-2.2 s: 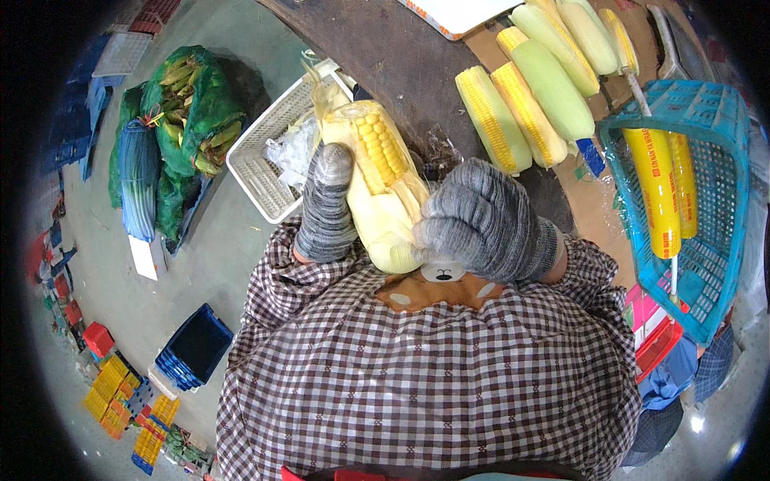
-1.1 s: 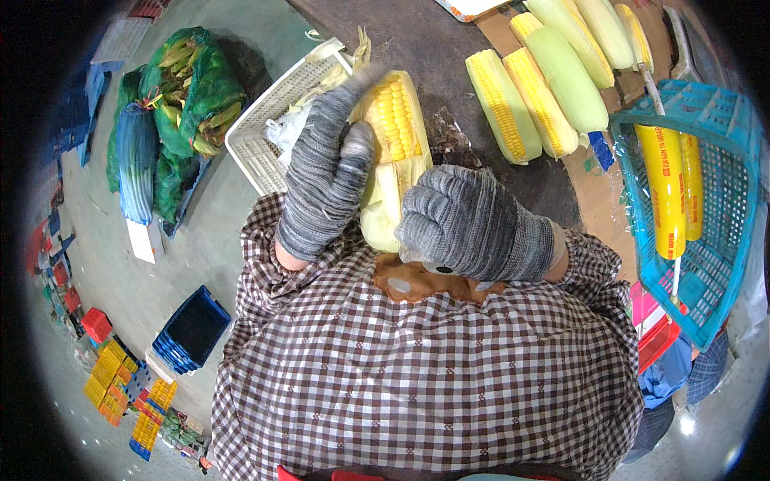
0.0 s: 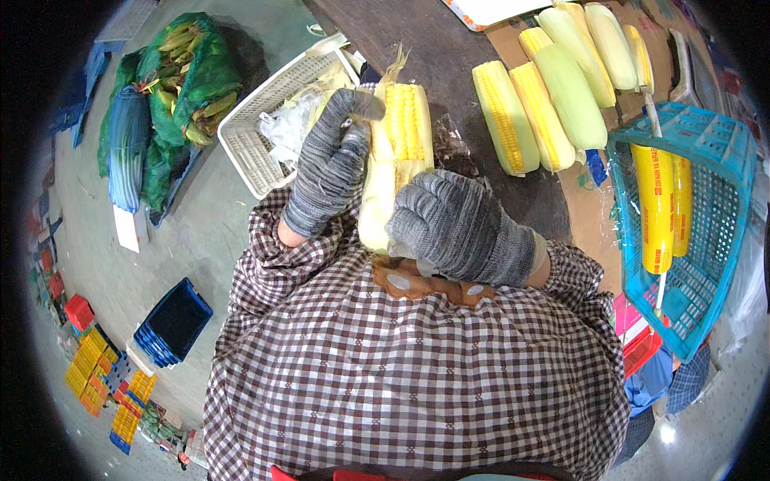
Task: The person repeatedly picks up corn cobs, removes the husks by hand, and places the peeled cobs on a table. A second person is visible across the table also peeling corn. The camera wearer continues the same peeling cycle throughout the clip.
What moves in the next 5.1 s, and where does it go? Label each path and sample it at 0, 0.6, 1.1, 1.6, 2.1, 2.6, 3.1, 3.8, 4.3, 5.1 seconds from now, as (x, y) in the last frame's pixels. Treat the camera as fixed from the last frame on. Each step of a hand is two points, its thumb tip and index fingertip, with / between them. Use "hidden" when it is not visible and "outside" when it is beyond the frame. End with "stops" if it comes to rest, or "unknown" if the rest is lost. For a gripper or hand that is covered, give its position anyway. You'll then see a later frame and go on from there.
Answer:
partly husked pale corn cob: (396, 164) (398, 144) outside outside outside stops
green corn cob with brown blemish: hidden outside outside outside outside outside (411, 124) (394, 172) (414, 192) (396, 179)
left hand: (357, 133)/(374, 111) (361, 133)/(376, 109) (342, 8)/outside outside outside outside (348, 71)/(442, 57) (326, 79)/(430, 88) (374, 83)/(424, 88) (337, 71)/(400, 83)
right hand: (406, 241)/(385, 217) (392, 216)/(384, 193) (425, 136)/(434, 100) (367, 30)/outside outside outside (490, 97)/(472, 75) (421, 87)/(413, 59) (413, 118)/(419, 76) (390, 88)/(402, 66)

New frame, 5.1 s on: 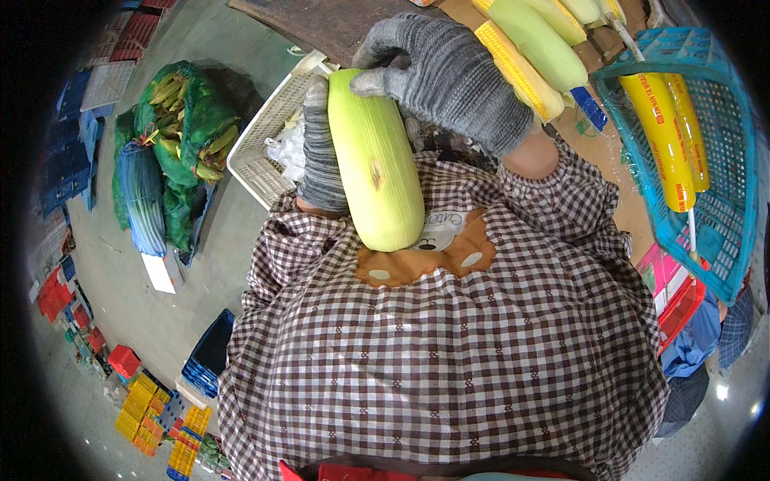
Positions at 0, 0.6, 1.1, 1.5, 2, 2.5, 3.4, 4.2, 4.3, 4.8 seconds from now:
green corn cob with brown blemish: (375, 160) (354, 104) (363, 116) (352, 117) (356, 133) (379, 136) (414, 84) (413, 100) (414, 95) (325, 11)
left hand: (304, 81)/(371, 77) (295, 77)/(326, 60) (319, 86)/(333, 74) (283, 86)/(327, 67) (279, 101)/(346, 70) (329, 96)/(372, 79) (404, 117)/(374, 67) (388, 112)/(364, 61) (388, 108)/(351, 67) (356, 29)/(323, 17)
right hand: (353, 81)/(361, 60) (373, 105)/(373, 89) (375, 118)/(381, 110) (371, 119)/(386, 109) (379, 149)/(388, 132) (384, 139)/(401, 126) (404, 124)/(425, 80) (441, 132)/(422, 132) (442, 125)/(421, 126) (369, 69)/(389, 36)

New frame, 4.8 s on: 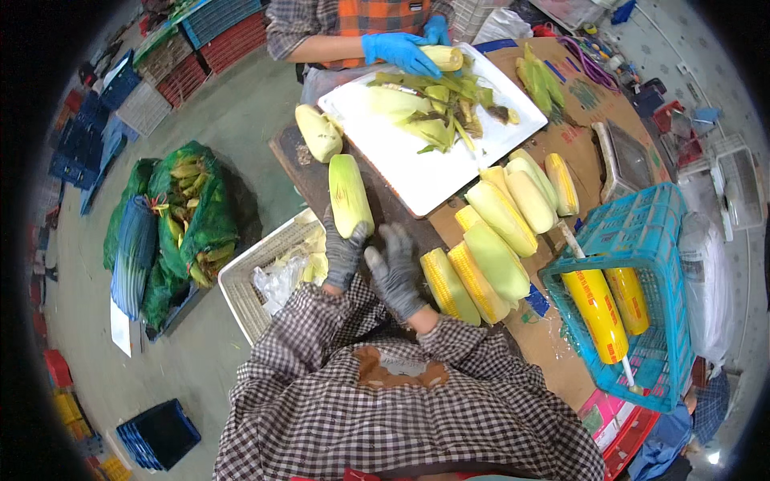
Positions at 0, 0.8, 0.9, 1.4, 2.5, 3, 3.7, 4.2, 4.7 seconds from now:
green corn cob with brown blemish: (349, 196) (364, 203) stops
yellowish corn cob with exposed kernels: (479, 281) (479, 281) (479, 281) (479, 281) (479, 281) (472, 277) (502, 331) (538, 355) (532, 366)
light green corn cob: (496, 260) (496, 260) (496, 260) (496, 260) (496, 260) (496, 260) (434, 247) (445, 252) (445, 252)
left hand: (367, 221)/(344, 196) (328, 210)/(321, 195) (323, 207)/(318, 194) (359, 215)/(361, 203) (335, 333)/(340, 324) (400, 285)/(411, 250) (406, 234)/(435, 218) (496, 332)/(491, 310) (523, 358)/(510, 339)
right hand: (368, 253)/(386, 228) (368, 276)/(371, 258) (368, 275)/(370, 259) (362, 271)/(366, 252) (436, 315)/(453, 302) (457, 286)/(486, 259) (478, 329)/(474, 315) (506, 374)/(519, 356) (522, 378)/(495, 360)

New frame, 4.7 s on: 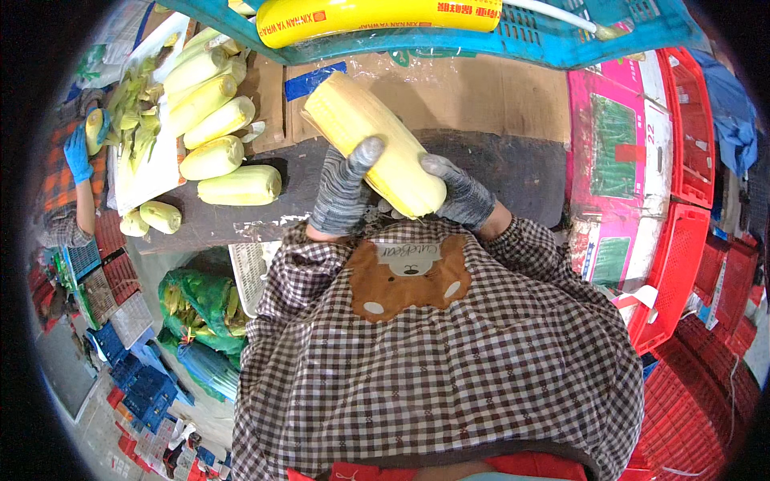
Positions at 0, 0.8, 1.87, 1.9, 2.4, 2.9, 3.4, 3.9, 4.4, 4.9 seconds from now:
yellowish corn cob with exposed kernels: (374, 144) (547, 107) (547, 107) (547, 107) (547, 107) (547, 107) (549, 129) (396, 174) (400, 156) (406, 153)
yellow roll of cling film: (379, 14) (379, 14) (372, 15) (373, 16) (412, 21) (479, 27) stops
clear sheet of cling film: hidden hidden (399, 148) (403, 151) (413, 169) (416, 160) (411, 163) (405, 151) (402, 142) (401, 146)
left hand: (369, 142)/(374, 120) (330, 76)/(301, 71) (319, 179)/(327, 179) (326, 191)/(330, 187) (342, 238)/(346, 239) (338, 254)/(342, 244) (335, 243)/(340, 245) (335, 236)/(340, 236) (335, 232)/(341, 231) (338, 239)/(342, 233)
right hand: (435, 153)/(390, 159) (521, 119)/(568, 97) (493, 186)/(491, 177) (491, 196)/(490, 186) (487, 235)/(483, 229) (556, 149)/(599, 124) (578, 164)/(527, 146) (434, 200)/(420, 145) (434, 180)/(423, 127) (474, 206)/(485, 191)

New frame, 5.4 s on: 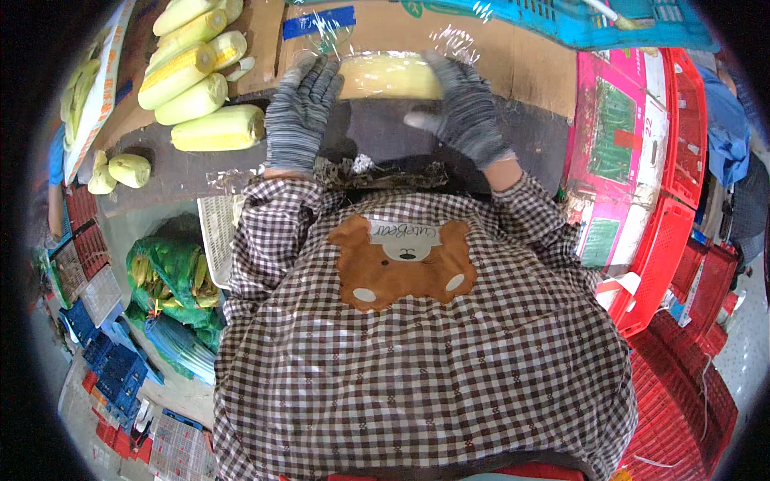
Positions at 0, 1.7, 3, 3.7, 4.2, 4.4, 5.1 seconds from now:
yellowish corn cob with exposed kernels: (385, 76) (407, 93) (366, 96) (358, 93) (353, 93) stops
pale corn cob with exposed kernels: hidden outside (369, 51) (362, 50) (358, 51) (360, 51) (366, 57)
clear sheet of cling film: (385, 60) (385, 63) (370, 45) (362, 53) (357, 53) (358, 49) (371, 41)
left hand: (291, 75)/(313, 58) (421, 87)/(416, 74) (322, 69)/(316, 51) (285, 46)/(267, 30) (293, 83)/(279, 74) (275, 85)/(269, 84) (359, 67)/(364, 46)
right hand: (423, 103)/(436, 57) outside (388, 67)/(376, 38) (382, 62)/(366, 37) (379, 61)/(363, 36) (378, 62)/(362, 38) (376, 63)/(382, 34)

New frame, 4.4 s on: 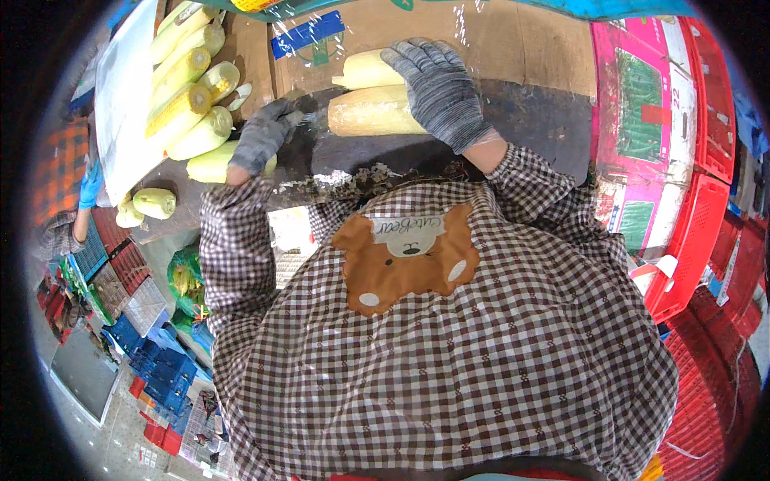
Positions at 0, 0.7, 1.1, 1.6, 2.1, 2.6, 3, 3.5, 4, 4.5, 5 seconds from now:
yellowish corn cob with exposed kernels: (387, 111) (394, 117) (404, 106) (397, 100) (400, 105) (400, 107) (406, 103) (399, 81) (398, 44) (364, 28) (407, 125)
pale corn cob with exposed kernels: (387, 69) (397, 76) (403, 62) (393, 59) (395, 64) (402, 61) (409, 57) (391, 109) (397, 86) (374, 53) (409, 94)
clear sheet of cling film: (385, 66) (398, 58) (398, 38) (393, 30) (390, 40) (388, 43) (392, 50) (397, 77) (397, 58) (367, 42) (408, 111)
left hand: (301, 114)/(294, 112) (390, 88)/(391, 63) (380, 86)/(386, 53) (365, 81)/(373, 49) (379, 86)/(379, 64) (391, 84)/(387, 62) (409, 111)/(399, 66) (393, 108)/(403, 68) (390, 18)/(386, 1) (360, 102)/(346, 73) (422, 138)/(435, 77)
right hand: (410, 79)/(387, 53) (410, 83)/(410, 49) (450, 102)/(458, 92) (449, 77)/(454, 74) (464, 85)/(467, 84) (408, 122)/(419, 87) (424, 114)/(419, 85) (429, 117)/(421, 83) (411, 28)/outside (418, 78)/(414, 22) (417, 50)/(412, 37)

